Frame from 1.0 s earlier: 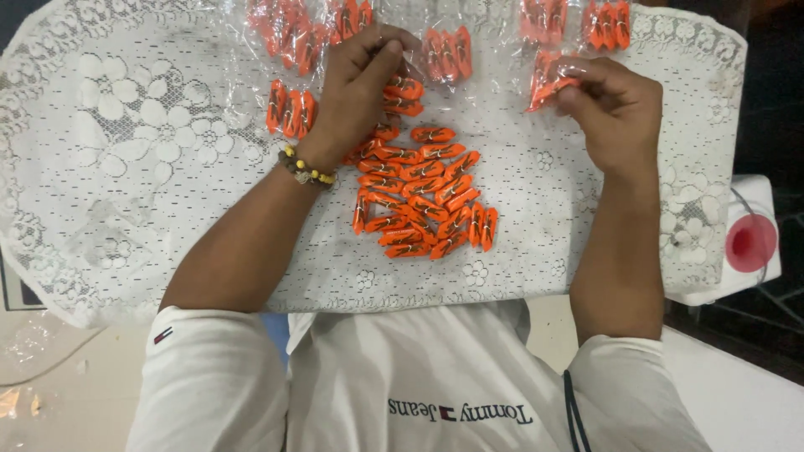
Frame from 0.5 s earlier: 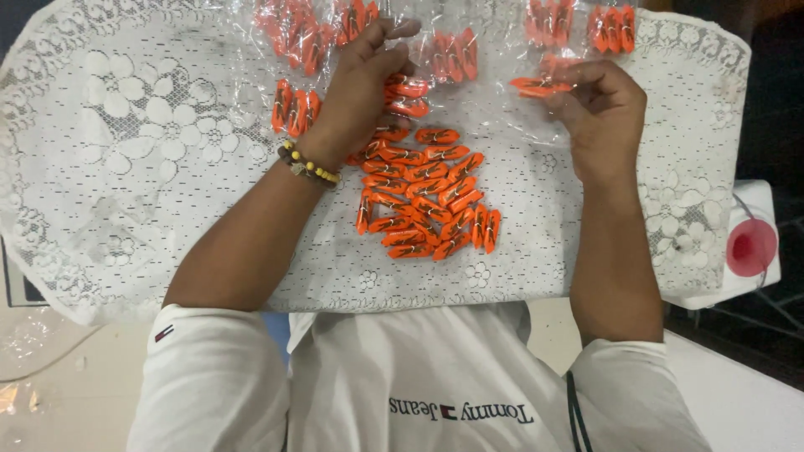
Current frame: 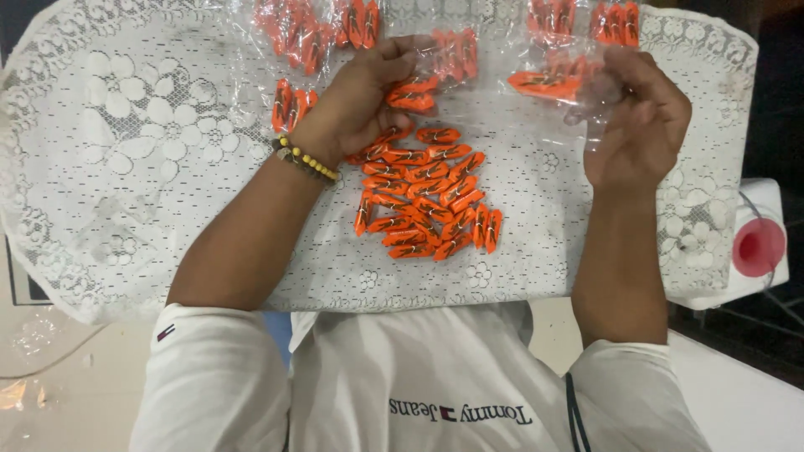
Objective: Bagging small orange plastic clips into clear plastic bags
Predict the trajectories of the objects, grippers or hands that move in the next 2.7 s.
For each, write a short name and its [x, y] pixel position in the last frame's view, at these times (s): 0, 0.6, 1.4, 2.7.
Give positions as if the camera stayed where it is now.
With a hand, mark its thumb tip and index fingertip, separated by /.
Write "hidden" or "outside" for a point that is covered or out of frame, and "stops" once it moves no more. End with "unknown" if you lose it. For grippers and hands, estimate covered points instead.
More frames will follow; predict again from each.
clear plastic bag with orange clips: [490, 88] [500, 83] [505, 88] [507, 115]
orange plastic clip: [543, 84] [442, 56] [454, 86] [492, 118]
left hand: [413, 59]/[429, 45] [421, 70]/[436, 52] [433, 68]/[428, 73] [466, 127]/[471, 105]
right hand: [641, 107]/[611, 53] [752, 139]/[735, 23] [586, 87]/[584, 61] [547, 99]/[543, 103]

